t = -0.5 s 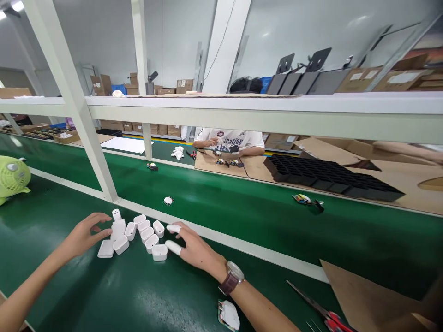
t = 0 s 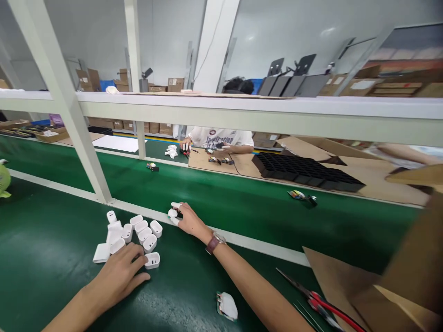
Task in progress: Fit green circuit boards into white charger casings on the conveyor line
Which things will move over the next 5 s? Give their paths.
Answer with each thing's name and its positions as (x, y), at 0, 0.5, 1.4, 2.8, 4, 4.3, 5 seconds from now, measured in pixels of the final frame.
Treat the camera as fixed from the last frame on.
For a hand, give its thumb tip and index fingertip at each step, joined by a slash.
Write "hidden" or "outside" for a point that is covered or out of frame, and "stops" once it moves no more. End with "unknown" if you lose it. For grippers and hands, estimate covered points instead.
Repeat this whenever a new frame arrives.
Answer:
white charger casing: (152, 261) (187, 269) (191, 280) (209, 299) (247, 229) stops
green circuit board with white cap: (174, 213) (211, 255) (198, 279) (191, 291) hidden hidden hidden
white charger casing: (156, 228) (156, 228) (156, 228) (156, 228) (154, 228) (187, 271) (190, 286)
green circuit board with white cap: (227, 306) (227, 306) hidden hidden (209, 292) (218, 284) (221, 288)
left hand: (147, 270)/(149, 263) (190, 279)/(185, 282) (191, 290)/(194, 262) (190, 303)/(198, 295) (164, 233)/(161, 215) (189, 278)/(201, 258) (197, 302)/(200, 286)
right hand: (174, 217)/(170, 207) (228, 272)/(223, 257) (215, 301)/(209, 279) (206, 305)/(200, 281) (221, 310)/(217, 306) (229, 296)/(222, 289) (230, 299)/(226, 280)

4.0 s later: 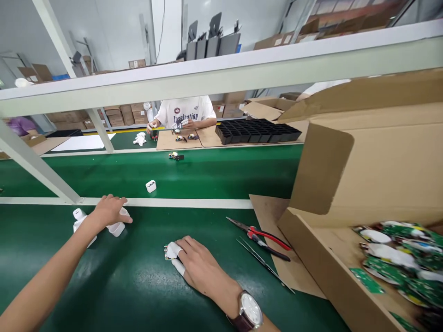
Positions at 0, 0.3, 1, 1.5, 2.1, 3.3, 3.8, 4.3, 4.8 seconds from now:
white charger casing: (124, 214) (152, 240) (154, 250) (161, 245) (158, 248) (159, 252) (160, 255) (162, 256) (150, 247)
green circuit board with white cap: (171, 251) (176, 242) (171, 244) (171, 245) (166, 249) (164, 253) (167, 257) (160, 250) (154, 245)
metal tweezers: (265, 264) (265, 264) (265, 264) (265, 264) (265, 264) (265, 264) (265, 264) (265, 264) (246, 248)
left hand: (130, 216)/(128, 202) (151, 245)/(160, 227) (157, 261)/(160, 248) (164, 257)/(170, 235) (157, 257)/(161, 227) (159, 263)/(163, 231) (160, 262)/(167, 236) (160, 262)/(168, 239) (156, 251)/(158, 236)
right hand: (179, 261)/(176, 259) (183, 248)/(177, 245) (178, 249)/(171, 236) (175, 251)/(173, 235) (176, 257)/(165, 242) (166, 262)/(160, 243) (172, 261)/(164, 249) (179, 260)/(175, 258) (250, 256)/(241, 254)

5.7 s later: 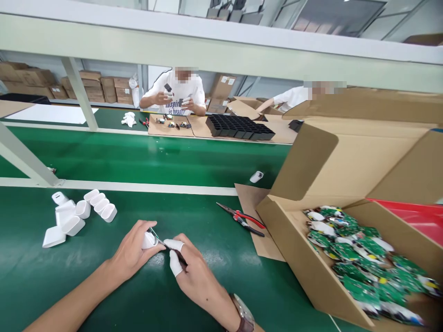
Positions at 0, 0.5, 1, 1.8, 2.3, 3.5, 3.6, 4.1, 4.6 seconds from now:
white charger casing: (149, 240) (153, 239) (165, 238) (148, 217) (143, 223) (159, 218) (163, 219) (189, 197) (207, 169)
metal tweezers: (165, 244) (230, 228) (245, 235) stops
green circuit board with white cap: (136, 173) (136, 173) (136, 173) (136, 173) (136, 173) (136, 173) (136, 173) (136, 173) (148, 174)
left hand: (161, 243)/(156, 224) (158, 237)/(162, 222) (157, 244)/(158, 215) (159, 241)/(162, 220) (160, 241)/(163, 223) (160, 241)/(165, 232) (159, 241)/(167, 233) (157, 201)/(160, 204) (147, 179)/(149, 170)
right hand: (172, 253)/(160, 245) (234, 235)/(228, 226) (164, 244)/(157, 228) (171, 243)/(164, 229) (171, 243)/(162, 230) (171, 241)/(161, 232) (169, 243)/(161, 229) (185, 228)/(175, 221) (184, 230)/(178, 226)

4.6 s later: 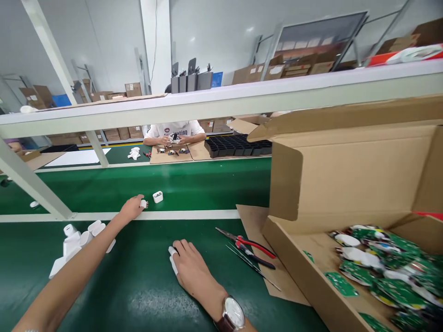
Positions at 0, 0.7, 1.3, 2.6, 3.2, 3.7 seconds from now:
green circuit board with white cap: (143, 204) (155, 261) (163, 259) (153, 265) (155, 267) (152, 271)
white charger casing: (110, 244) (108, 246) (146, 256) (150, 266) (153, 268) (154, 270)
left hand: (144, 208)/(147, 199) (112, 250)/(107, 255) (147, 266)/(143, 250) (149, 274)/(152, 253) (150, 276)/(153, 255) (150, 282)/(150, 253)
right hand: (179, 262)/(173, 257) (159, 272)/(158, 259) (170, 270)/(164, 265) (161, 273)/(155, 271) (159, 275)/(152, 263) (154, 277)/(147, 264)

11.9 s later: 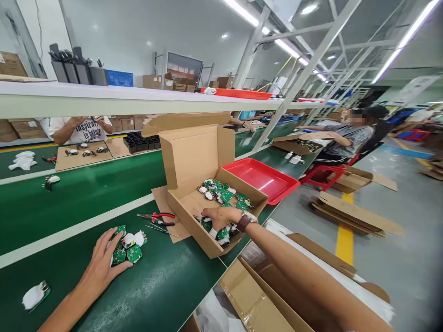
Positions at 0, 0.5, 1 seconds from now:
bunch of green circuit boards: (213, 224) (213, 223) (215, 198)
right hand: (211, 241)/(200, 223) (213, 237)/(205, 222) (205, 202)/(205, 197)

